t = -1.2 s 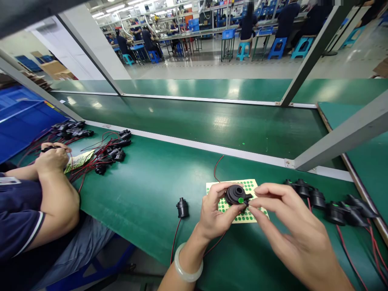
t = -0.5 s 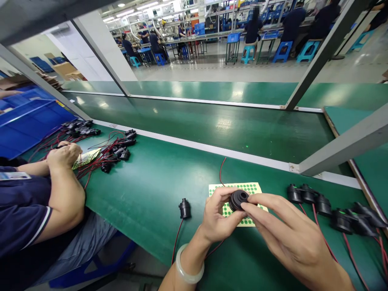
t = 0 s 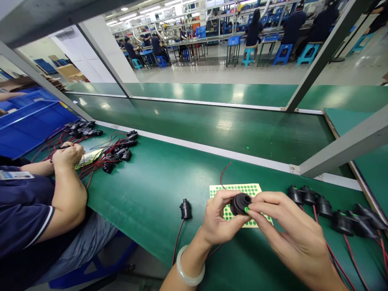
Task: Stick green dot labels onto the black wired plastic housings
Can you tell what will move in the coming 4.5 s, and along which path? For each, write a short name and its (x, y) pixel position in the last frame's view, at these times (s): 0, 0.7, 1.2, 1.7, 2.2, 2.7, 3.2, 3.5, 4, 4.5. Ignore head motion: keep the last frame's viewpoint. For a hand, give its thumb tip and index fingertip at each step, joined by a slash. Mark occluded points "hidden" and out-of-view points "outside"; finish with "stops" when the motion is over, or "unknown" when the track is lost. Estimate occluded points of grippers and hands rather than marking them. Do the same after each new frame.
black wired plastic housing: (241, 204) (241, 202) (240, 203) (218, 197) (230, 199) stops
black wired plastic housing: hidden hidden hidden (247, 212) (247, 212) (252, 224) (248, 204) stops
green dot label: (246, 209) (244, 208) (243, 208) (224, 199) hidden hidden hidden hidden hidden hidden
left hand: (251, 219)/(241, 194) (247, 212)/(242, 195) (251, 217)/(241, 197) (223, 203)/(217, 188) (233, 205)/(230, 200) (264, 234)/(260, 223) (262, 205)/(257, 208) stops
right hand: (258, 215)/(251, 214) (251, 209)/(243, 208) (256, 213)/(250, 215) (281, 213)/(279, 205) (242, 215)/(245, 194) (260, 236)/(255, 206) (267, 207)/(262, 204) (266, 207)/(259, 206) (265, 208)/(258, 208) (263, 206)/(261, 209)

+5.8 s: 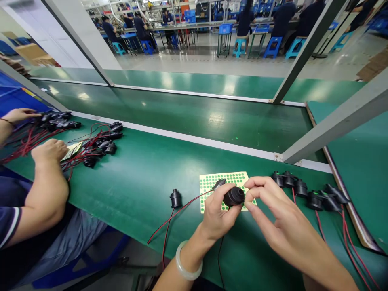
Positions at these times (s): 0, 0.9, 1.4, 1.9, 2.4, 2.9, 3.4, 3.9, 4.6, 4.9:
black wired plastic housing: (234, 196) (230, 194) (230, 194) (229, 195) (230, 194) (227, 195) (223, 196) (218, 193) (217, 187) (225, 191)
green dot label: hidden (235, 197) (234, 196) (234, 195) (235, 194) (230, 194) (224, 194) (218, 194) (215, 186) hidden
left hand: (238, 201)/(236, 187) (234, 198)/(232, 184) (234, 199)/(230, 184) (233, 200)/(230, 185) (238, 199)/(231, 186) (235, 201)/(227, 187) (234, 199)/(223, 187) (232, 197)/(220, 185) (229, 190)/(219, 180) (241, 194)/(235, 177)
right hand: (251, 202)/(250, 209) (242, 196)/(239, 198) (244, 203)/(238, 200) (244, 202)/(233, 200) (242, 194)/(238, 192) (237, 199)/(231, 200) (243, 208)/(227, 203) (247, 205)/(235, 201) (236, 204)/(229, 182) (235, 206)/(221, 180)

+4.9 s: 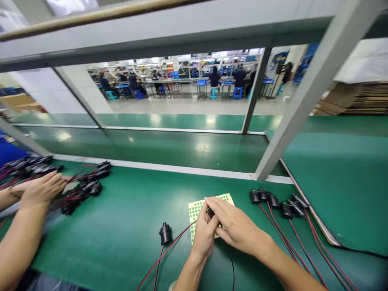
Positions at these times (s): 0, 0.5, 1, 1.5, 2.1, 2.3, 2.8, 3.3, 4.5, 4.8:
black wired plastic housing: (212, 213) (249, 197) stops
left hand: (223, 211)/(219, 198) (231, 212)/(226, 206) (226, 214)/(227, 210) (240, 238)/(236, 226) (239, 235)/(237, 226) (238, 234)/(237, 226) (239, 234)/(236, 227) stops
right hand: (222, 226)/(207, 202) (244, 200)/(242, 183) (236, 222)/(232, 217) (245, 222)/(240, 217) (245, 224)/(238, 218) (245, 224)/(237, 217) (245, 226)/(239, 222) (244, 225)/(242, 226) (244, 229)/(240, 229) (243, 229)/(241, 232)

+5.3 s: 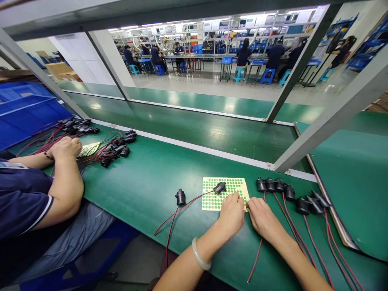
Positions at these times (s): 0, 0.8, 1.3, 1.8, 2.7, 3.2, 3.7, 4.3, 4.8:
left hand: (243, 209)/(243, 205) (244, 211)/(244, 198) stops
right hand: (249, 208)/(247, 212) (251, 206)/(248, 195) (242, 181)/(240, 177) (243, 182)/(239, 176) (240, 181)/(240, 183) (242, 182)/(240, 182) stops

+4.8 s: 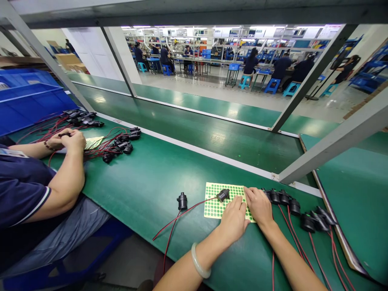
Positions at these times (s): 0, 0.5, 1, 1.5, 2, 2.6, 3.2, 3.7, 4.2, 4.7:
black wired plastic housing: (182, 202) (182, 202) (182, 202) (182, 203) (186, 193) (231, 194) stops
left hand: (249, 222)/(247, 205) (249, 221)/(247, 205) (252, 220)/(249, 205) (186, 205)/(180, 201) (187, 203)/(191, 181) (228, 197)/(232, 187) (227, 199)/(233, 188) (226, 199)/(232, 188) stops

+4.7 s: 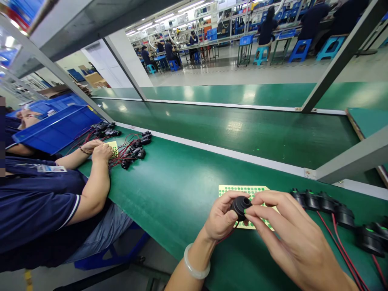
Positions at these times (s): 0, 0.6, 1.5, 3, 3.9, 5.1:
black wired plastic housing: (241, 208) (243, 207) (231, 205) (222, 201) (237, 203) (237, 202)
green dot label: hidden hidden (232, 205) (221, 199) (239, 201) (239, 198)
left hand: (236, 215)/(247, 197) (241, 218)/(247, 199) (224, 209)/(237, 196) (213, 201)/(229, 191) (231, 205)/(242, 196) (229, 197)/(242, 196)
right hand: (256, 215)/(249, 217) (248, 214)/(244, 219) (256, 208)/(249, 209) (261, 212)/(246, 206) (269, 214)/(257, 212) (260, 210)/(245, 206)

